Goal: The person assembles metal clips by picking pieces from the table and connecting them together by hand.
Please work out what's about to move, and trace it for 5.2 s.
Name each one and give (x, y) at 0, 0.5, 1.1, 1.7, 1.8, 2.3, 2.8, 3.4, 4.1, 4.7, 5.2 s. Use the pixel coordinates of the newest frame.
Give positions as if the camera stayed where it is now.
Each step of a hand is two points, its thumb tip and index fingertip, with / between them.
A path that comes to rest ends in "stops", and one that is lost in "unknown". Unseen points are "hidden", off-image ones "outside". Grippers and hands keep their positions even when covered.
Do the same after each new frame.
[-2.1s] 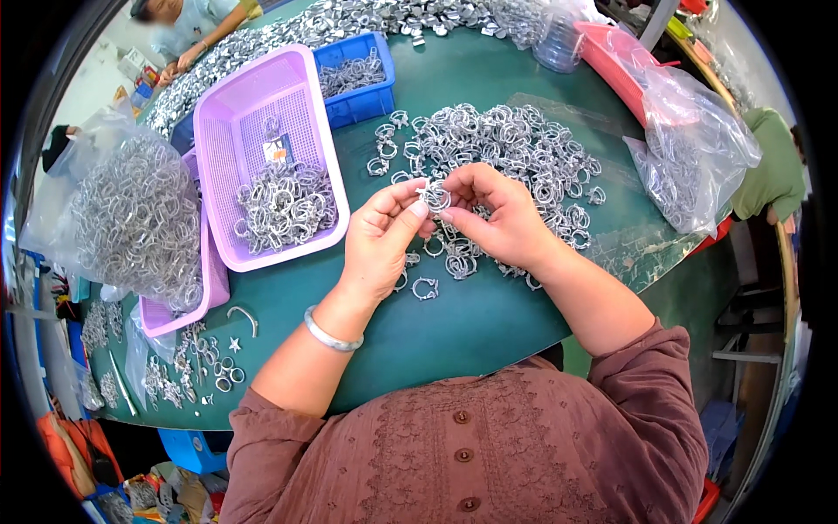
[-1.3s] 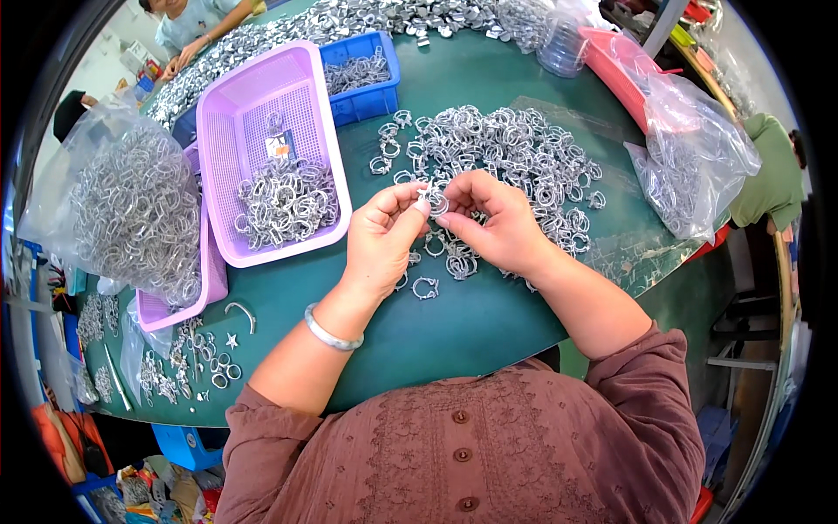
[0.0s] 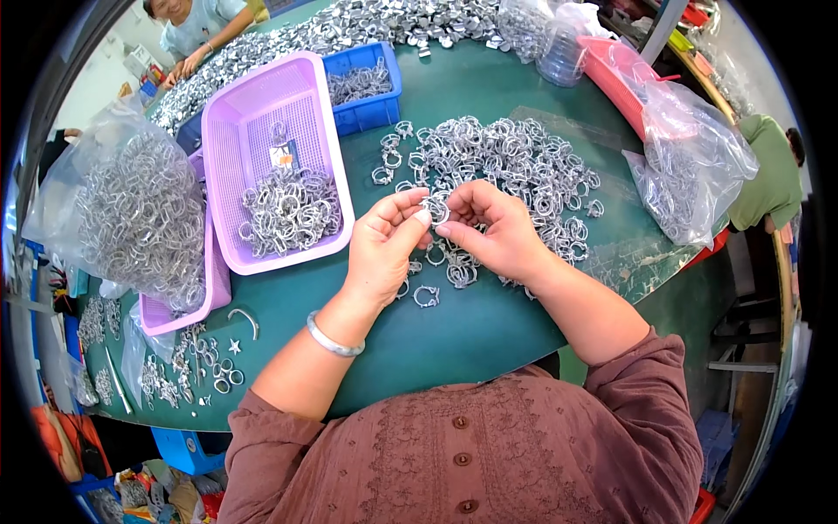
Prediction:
silver ring clip with star: (436, 210) (431, 208) (430, 217) (416, 223) (413, 223) (414, 226) (419, 226) (439, 200) stops
left hand: (426, 214)/(427, 191) (419, 211)/(424, 191) (425, 217)/(424, 200) (411, 219)/(411, 209) (410, 220)/(410, 209) (409, 223)/(408, 210) (415, 228)/(414, 207) (431, 206)/(435, 181) (431, 212)/(432, 192) stops
right hand: (445, 229)/(452, 209) (445, 228)/(454, 210) (441, 237)/(448, 221) (431, 244)/(437, 229) unknown

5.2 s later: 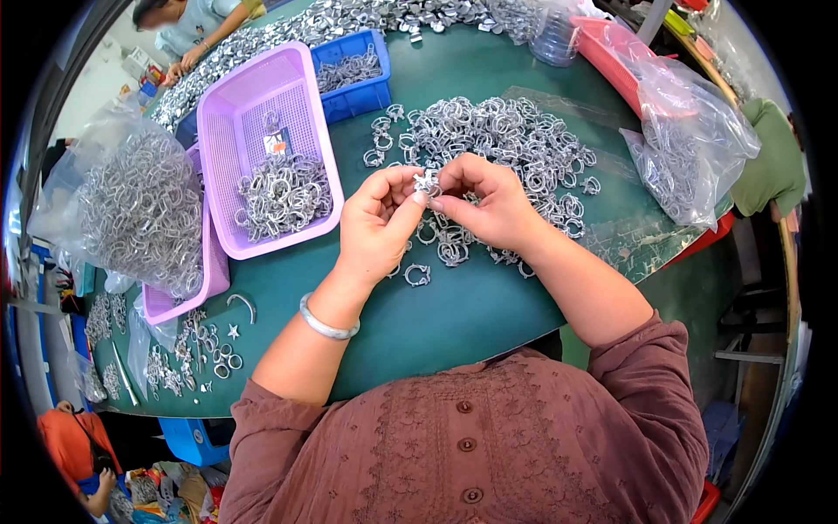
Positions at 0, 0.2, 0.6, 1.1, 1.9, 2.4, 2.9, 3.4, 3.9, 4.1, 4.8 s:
silver ring clip with star: (427, 185) (425, 186) (424, 187) (423, 188) (397, 169) (420, 185) (406, 182) (413, 187) stops
left hand: (421, 195)/(421, 171) (418, 194)/(420, 171) (416, 190)/(419, 170) (415, 190)/(418, 173) (390, 174)/(391, 156) (414, 194)/(422, 179) (395, 187)/(409, 173) (401, 187)/(416, 170) (405, 187)/(416, 176) (406, 186)/(416, 174) (402, 186)/(410, 173)
right hand: (436, 203)/(446, 191) (436, 205)/(446, 192) (436, 206)/(445, 194) (436, 204)/(444, 192) (432, 191)/(435, 180) (449, 181)/(449, 161) (440, 194)/(433, 160) (447, 183)/(446, 153) (443, 174)/(447, 165) stops

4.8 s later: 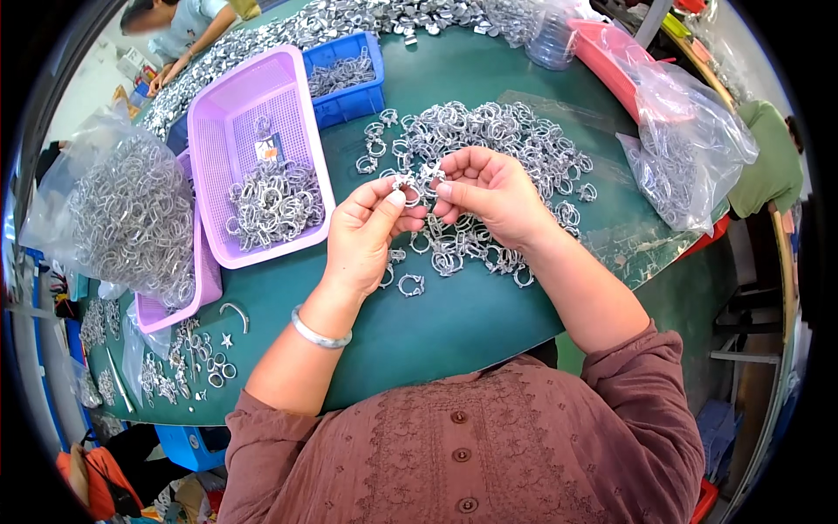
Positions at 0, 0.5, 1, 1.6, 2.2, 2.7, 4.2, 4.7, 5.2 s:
left hand: (396, 194)/(404, 180) (396, 194)/(403, 177) (399, 194)/(402, 176) (405, 198)/(403, 177) (404, 194)/(402, 179) (402, 192)/(399, 180) (413, 181)/(413, 161) (417, 199)/(418, 181) (416, 205)/(416, 180)
right hand: (443, 186)/(440, 170) (444, 188)/(441, 170) (443, 189)/(440, 170) (443, 188)/(442, 168) (444, 189)/(441, 170) (444, 187)/(440, 172) (450, 181)/(445, 164) (443, 194)/(434, 179) (441, 199)/(432, 185)

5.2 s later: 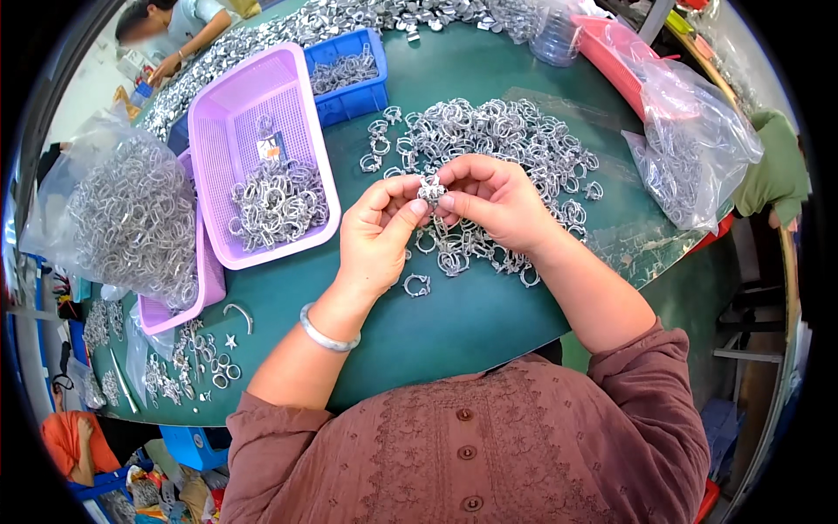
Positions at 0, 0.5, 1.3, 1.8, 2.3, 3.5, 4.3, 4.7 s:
left hand: (421, 204)/(421, 179) (425, 208)/(422, 176) (432, 215)/(404, 163) (425, 214)/(394, 148) (423, 210)/(418, 168) (419, 207)/(411, 171) (421, 210)/(404, 160) (418, 206)/(406, 161)

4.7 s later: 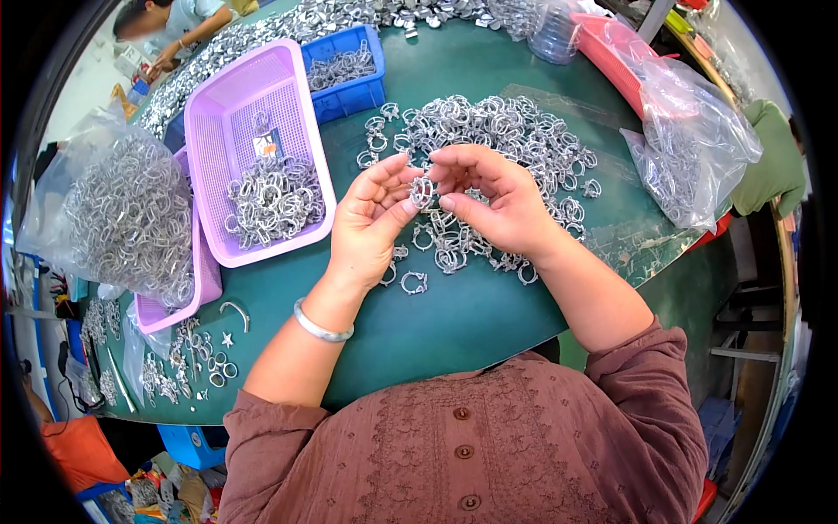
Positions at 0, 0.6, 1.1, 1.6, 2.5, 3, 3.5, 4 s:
silver ring clip with star: hidden hidden (418, 210) (418, 205) (425, 198) (426, 198) (425, 192) (421, 186)
left hand: (416, 202)/(405, 157) (370, 191)/(370, 167) (411, 204)/(420, 194) (417, 201)/(422, 192) (422, 206)/(422, 187) (424, 206)/(423, 187) (429, 207)/(418, 182) (420, 202)/(411, 175)
right hand: (446, 201)/(437, 156) (452, 208)/(442, 203) (441, 221)/(426, 191) (436, 214)/(428, 192) (443, 193)/(434, 185) (445, 193)/(435, 185) (446, 193)/(439, 186) (443, 198)/(437, 171)

